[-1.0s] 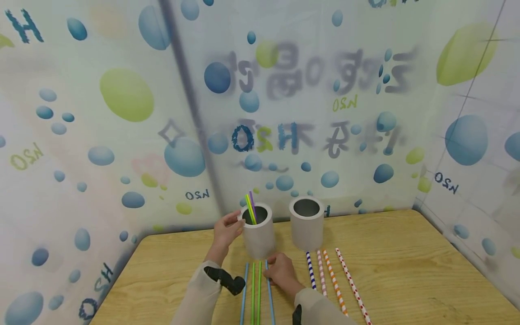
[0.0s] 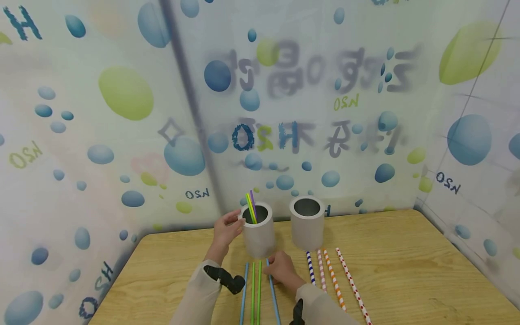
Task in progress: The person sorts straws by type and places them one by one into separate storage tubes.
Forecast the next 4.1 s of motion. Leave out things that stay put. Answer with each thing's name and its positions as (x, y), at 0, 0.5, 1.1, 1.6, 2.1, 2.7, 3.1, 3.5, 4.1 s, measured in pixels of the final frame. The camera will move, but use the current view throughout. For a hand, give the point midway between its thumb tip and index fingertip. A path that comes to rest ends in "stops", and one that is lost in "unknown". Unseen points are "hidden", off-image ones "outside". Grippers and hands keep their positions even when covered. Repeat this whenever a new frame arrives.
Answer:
blue plastic straw: (273, 292) (276, 291) (277, 281) (278, 257) (274, 224) (266, 190) (262, 190) (263, 202) (260, 210)
right hand: (263, 268) (264, 265) (267, 248) (271, 221) (269, 192) (263, 161) (258, 161) (255, 181) (252, 192)

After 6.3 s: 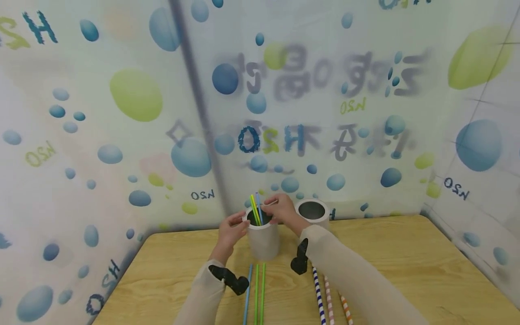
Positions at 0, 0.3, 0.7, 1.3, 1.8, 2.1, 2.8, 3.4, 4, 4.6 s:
green plastic straw: (263, 295) (263, 295) (263, 295) (263, 295) (263, 295) (263, 295) (263, 295) (269, 295) (270, 295) (274, 293)
right hand: (259, 206) (263, 213) (264, 229) (265, 255) (264, 269) (263, 272) (260, 272) (261, 273) (262, 273) (265, 268)

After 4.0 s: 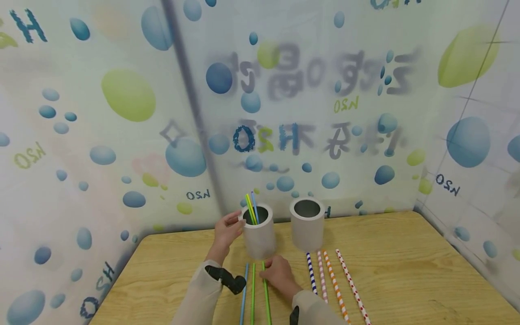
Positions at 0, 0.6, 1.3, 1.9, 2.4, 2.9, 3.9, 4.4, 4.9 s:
green plastic straw: (266, 293) (271, 291) (269, 282) (269, 259) (266, 223) (264, 198) (267, 200) (265, 207) (261, 208)
right hand: (258, 272) (262, 267) (263, 250) (265, 225) (262, 195) (263, 170) (262, 181) (261, 193) (256, 198)

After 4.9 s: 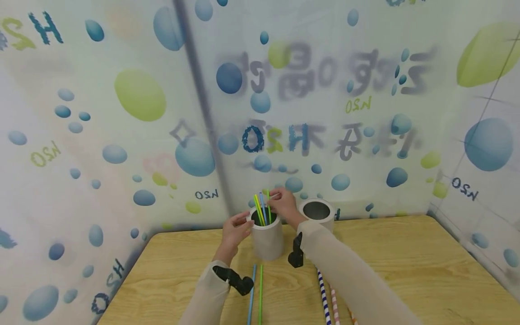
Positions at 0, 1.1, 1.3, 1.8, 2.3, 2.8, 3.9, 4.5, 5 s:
right hand: (264, 199) (264, 200) (267, 199) (270, 208) (267, 231) (269, 248) (259, 269) (257, 274) (256, 274)

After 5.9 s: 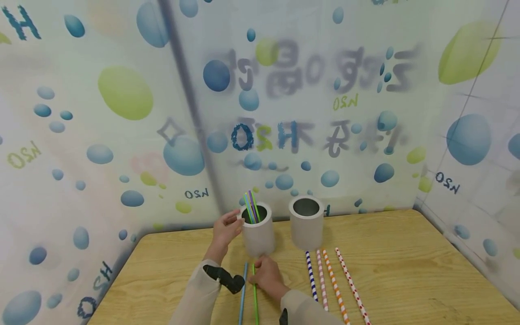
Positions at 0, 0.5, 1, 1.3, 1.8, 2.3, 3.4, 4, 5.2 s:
green plastic straw: (255, 294) (256, 296) (262, 295) (264, 289) (267, 280) (273, 266) (269, 195) (266, 187) (261, 207)
right hand: (249, 275) (248, 275) (248, 273) (252, 261) (257, 246) (265, 231) (266, 165) (264, 162) (255, 194)

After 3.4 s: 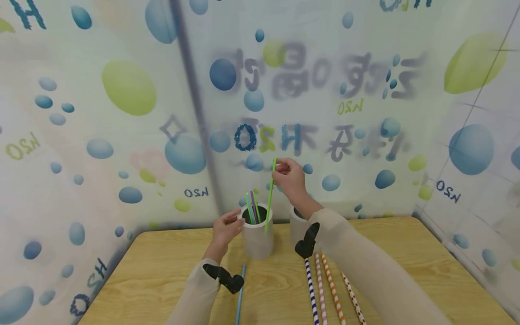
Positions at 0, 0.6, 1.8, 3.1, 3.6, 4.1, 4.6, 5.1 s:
green plastic straw: (271, 197) (268, 189) (261, 209) stops
right hand: (269, 166) (266, 164) (256, 195) (255, 200) (257, 206) (261, 225) (260, 250) (248, 266)

